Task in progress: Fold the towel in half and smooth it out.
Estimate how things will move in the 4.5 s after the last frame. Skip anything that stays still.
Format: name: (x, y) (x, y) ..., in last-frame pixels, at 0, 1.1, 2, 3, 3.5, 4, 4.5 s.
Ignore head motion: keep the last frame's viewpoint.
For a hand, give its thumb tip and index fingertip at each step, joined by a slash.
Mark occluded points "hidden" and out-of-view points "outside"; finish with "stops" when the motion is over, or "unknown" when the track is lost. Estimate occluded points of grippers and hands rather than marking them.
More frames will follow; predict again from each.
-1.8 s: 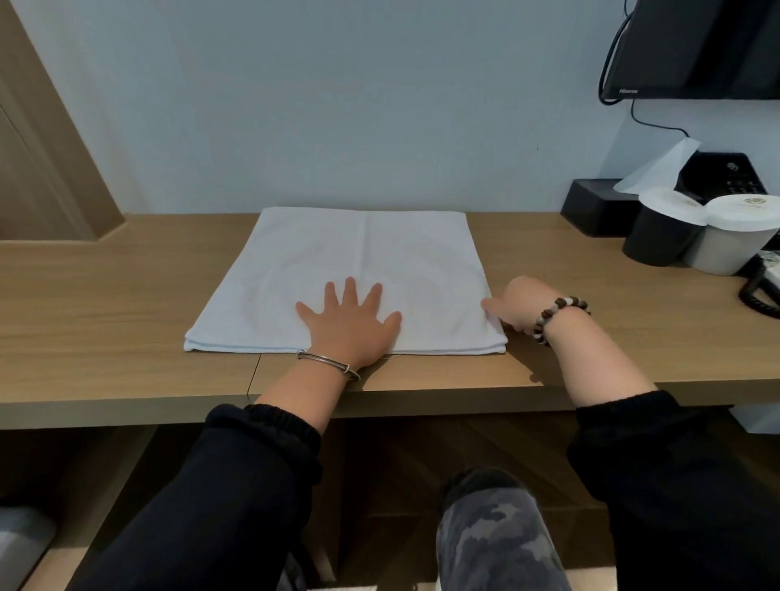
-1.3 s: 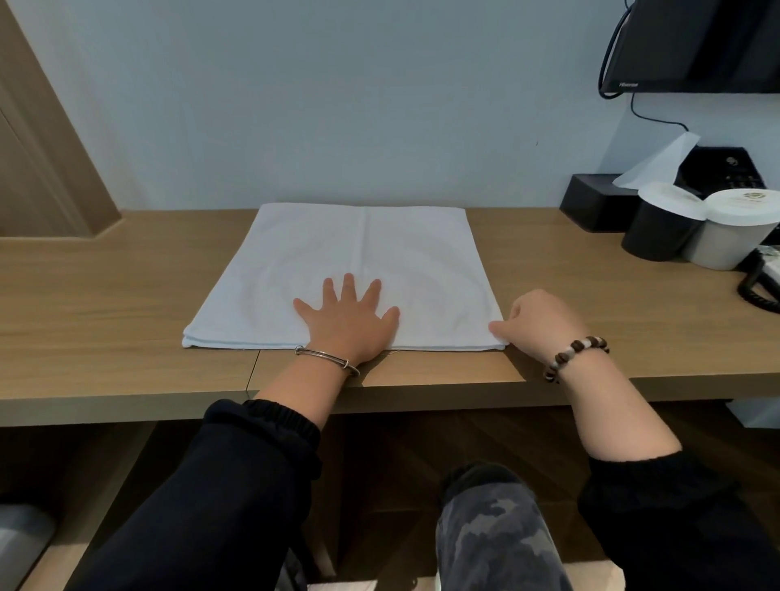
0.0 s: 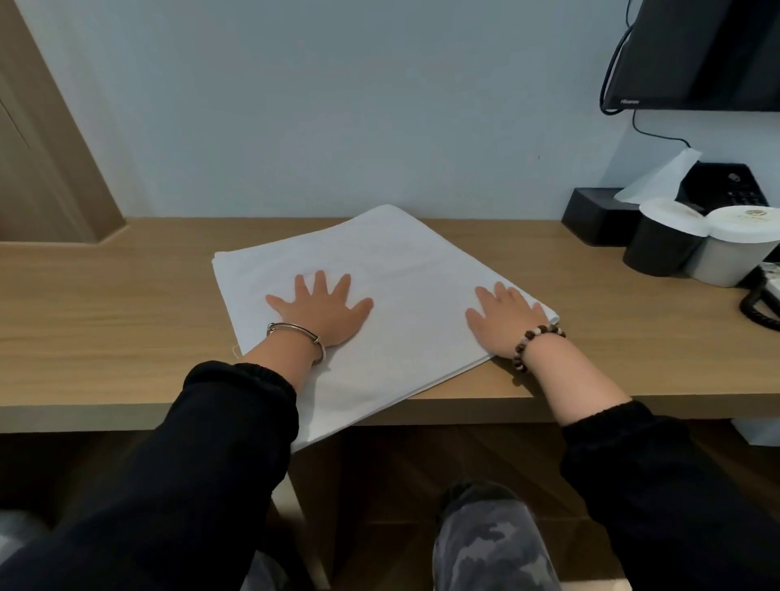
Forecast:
white folded towel with label: (378, 305) (354, 289) (352, 288) (364, 303) (365, 308) (368, 315) (361, 301)
left hand: (368, 298)/(345, 274) (400, 335)/(390, 302) (393, 336)/(384, 301) (368, 296)/(358, 272) (368, 296)/(353, 269) (368, 297)/(353, 270) (357, 293)/(344, 267)
right hand: (469, 308)/(474, 287) (513, 349)/(504, 351) (431, 320)/(424, 296) (426, 264)/(436, 243) (440, 240)/(455, 222) (410, 239)/(423, 226) (389, 277)/(389, 270)

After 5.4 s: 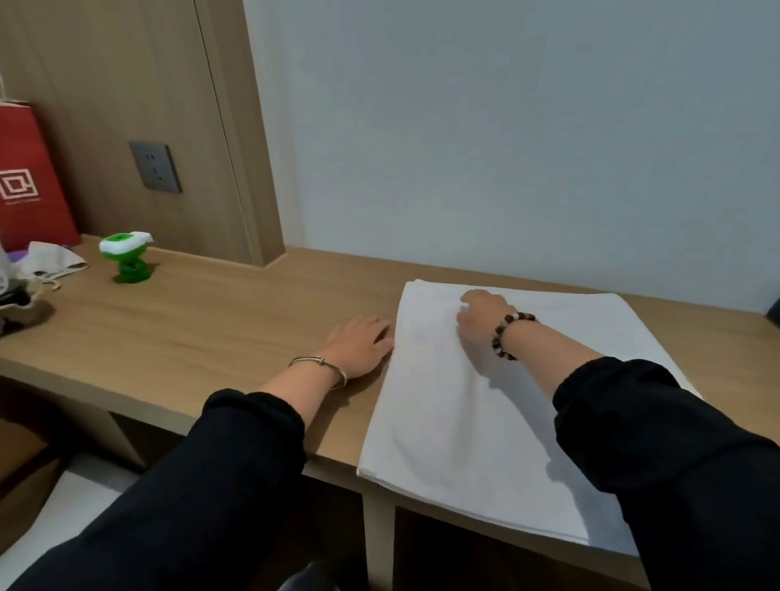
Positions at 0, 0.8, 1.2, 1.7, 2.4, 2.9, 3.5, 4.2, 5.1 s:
white folded towel with label: (518, 390) (505, 386) (500, 379) (505, 383) (511, 390) (511, 389) (517, 395) (506, 401) (531, 360)
left hand: (390, 338)/(389, 330) (403, 307)/(407, 296) (406, 311)/(411, 290) (401, 315)/(406, 286) (396, 320)/(392, 313) (417, 317)/(428, 309) (460, 335)/(454, 309) (419, 289)/(394, 287) (390, 312)/(390, 308)
right hand: (463, 312)/(462, 298) (423, 283)/(426, 285) (416, 285)/(417, 286) (413, 290)/(411, 290) (416, 294)/(405, 287) (426, 302)/(416, 293) (514, 323)/(515, 307) (609, 297)/(617, 310) (703, 343)/(691, 340)

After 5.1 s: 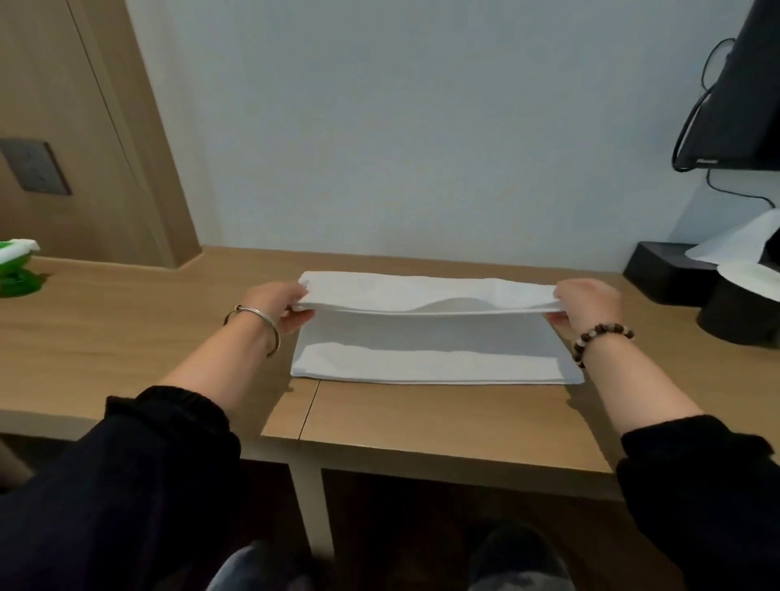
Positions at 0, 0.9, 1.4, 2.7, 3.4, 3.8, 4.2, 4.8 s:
white folded towel with label: (433, 323) (428, 331) (423, 329) (417, 337) (421, 333) (424, 333) (410, 330) (409, 332)
left hand: (305, 294)/(305, 291) (393, 355)/(390, 351) (346, 349)/(365, 343) (341, 367)/(358, 361) (343, 375)/(355, 368) (318, 368)/(329, 369) (404, 360)/(426, 346) (395, 359)/(420, 347)
right hand: (560, 293)/(552, 291) (474, 356)/(467, 356) (529, 348)/(513, 352) (528, 347)/(512, 348) (496, 347)/(465, 330) (498, 366)/(467, 344) (476, 369)/(448, 347) (557, 374)/(548, 367)

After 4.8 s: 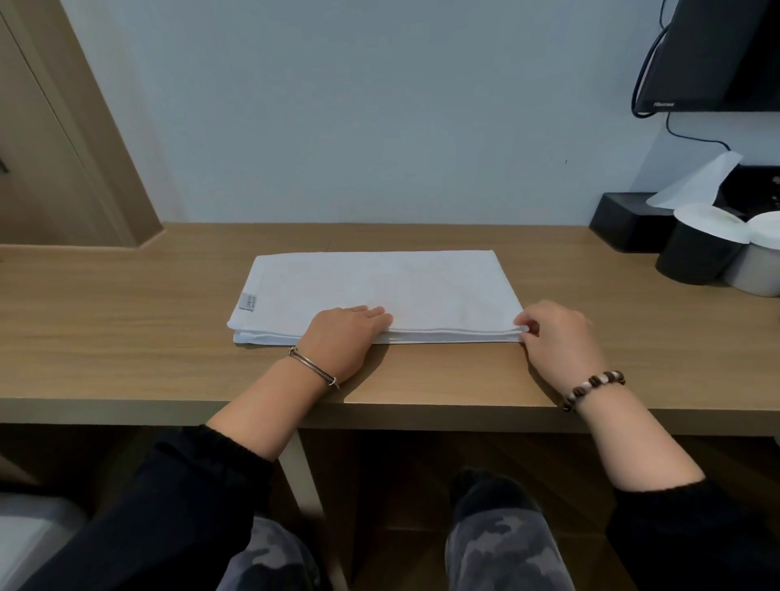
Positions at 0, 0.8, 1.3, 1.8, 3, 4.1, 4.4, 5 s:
white folded towel with label: (378, 294) (377, 293) (378, 292) (377, 292) (345, 303) (346, 304) (342, 306) (413, 316)
left hand: (365, 321)/(391, 308) (379, 321)/(371, 331) (379, 315)/(378, 323) (382, 322)/(376, 330) (410, 308)/(391, 282) (404, 308)/(387, 281) (384, 305)/(376, 280) (365, 302)/(370, 292)
right hand: (522, 324)/(514, 318) (439, 331)/(442, 323) (442, 328)/(444, 330) (445, 317)/(444, 327) (495, 298)/(481, 290) (465, 274)/(487, 304) (445, 292)/(443, 285) (419, 290)/(423, 264)

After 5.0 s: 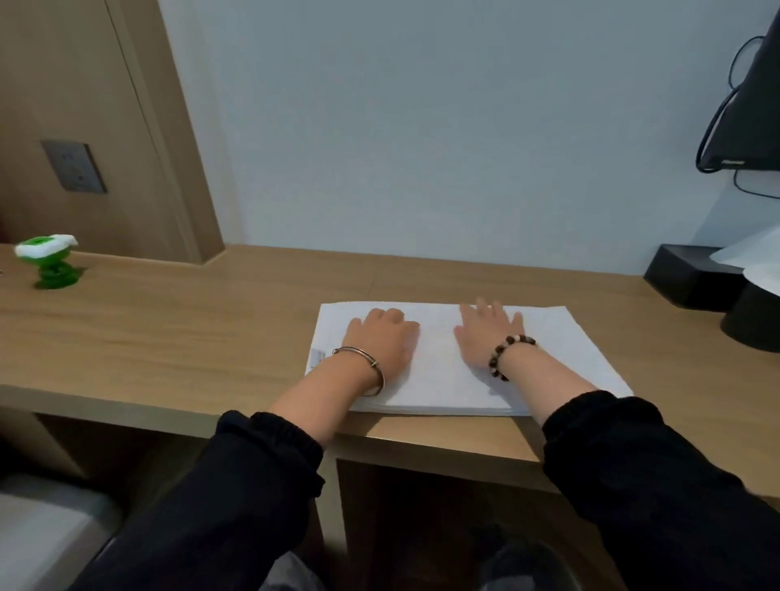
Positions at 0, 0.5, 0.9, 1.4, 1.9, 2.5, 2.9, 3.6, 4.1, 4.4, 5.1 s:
white folded towel with label: (457, 356) (464, 355) (473, 358) (475, 356) (475, 358) (465, 353) (451, 351) (444, 355) (441, 357) stops
left hand: (411, 338)/(416, 328) (396, 352)/(384, 343) (318, 345)/(323, 321) (327, 337)/(340, 340) (351, 325)/(331, 342) (326, 320)/(321, 314) (391, 335)/(380, 311) (374, 352)/(365, 325) (389, 390)/(395, 356) (321, 403)/(321, 394) (382, 331)/(394, 313)
right hand: (465, 330)/(470, 304) (415, 331)/(422, 306) (436, 334)/(422, 310) (440, 335)/(423, 311) (439, 335)/(425, 310) (419, 331)/(421, 305) (439, 326)/(440, 305) (492, 352)/(497, 328) (460, 378)/(450, 350) (434, 406)/(430, 372) (447, 329)/(441, 312)

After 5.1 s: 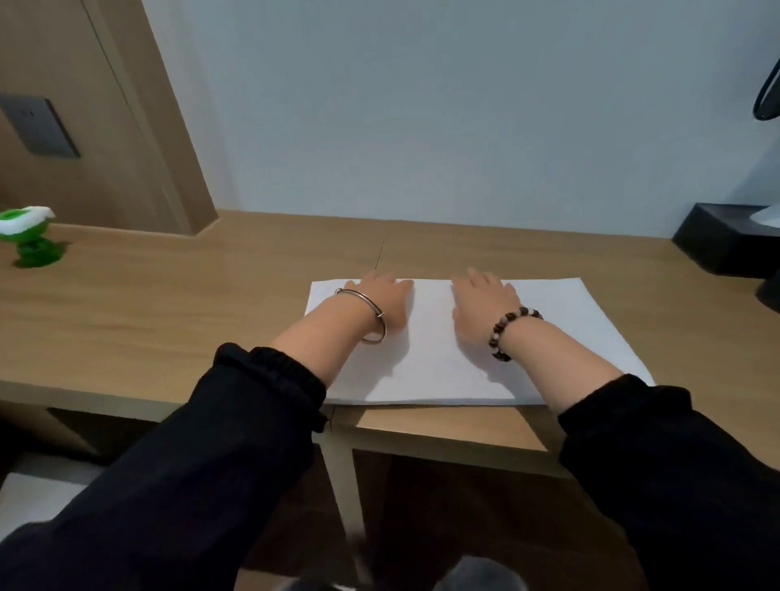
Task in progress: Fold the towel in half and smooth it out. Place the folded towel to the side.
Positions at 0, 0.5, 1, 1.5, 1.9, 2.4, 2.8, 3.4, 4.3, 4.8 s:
white folded towel with label: (457, 341) (451, 360) (455, 348) (346, 311) outside hidden hidden hidden outside outside
left hand: (393, 310)/(405, 289) (410, 302)/(414, 294) (413, 295)/(418, 301) (280, 267)/(270, 275) outside unknown
right hand: (463, 306)/(456, 286) (465, 311)/(467, 291) (468, 297)/(478, 294) (361, 250)/(365, 255) outside outside unknown

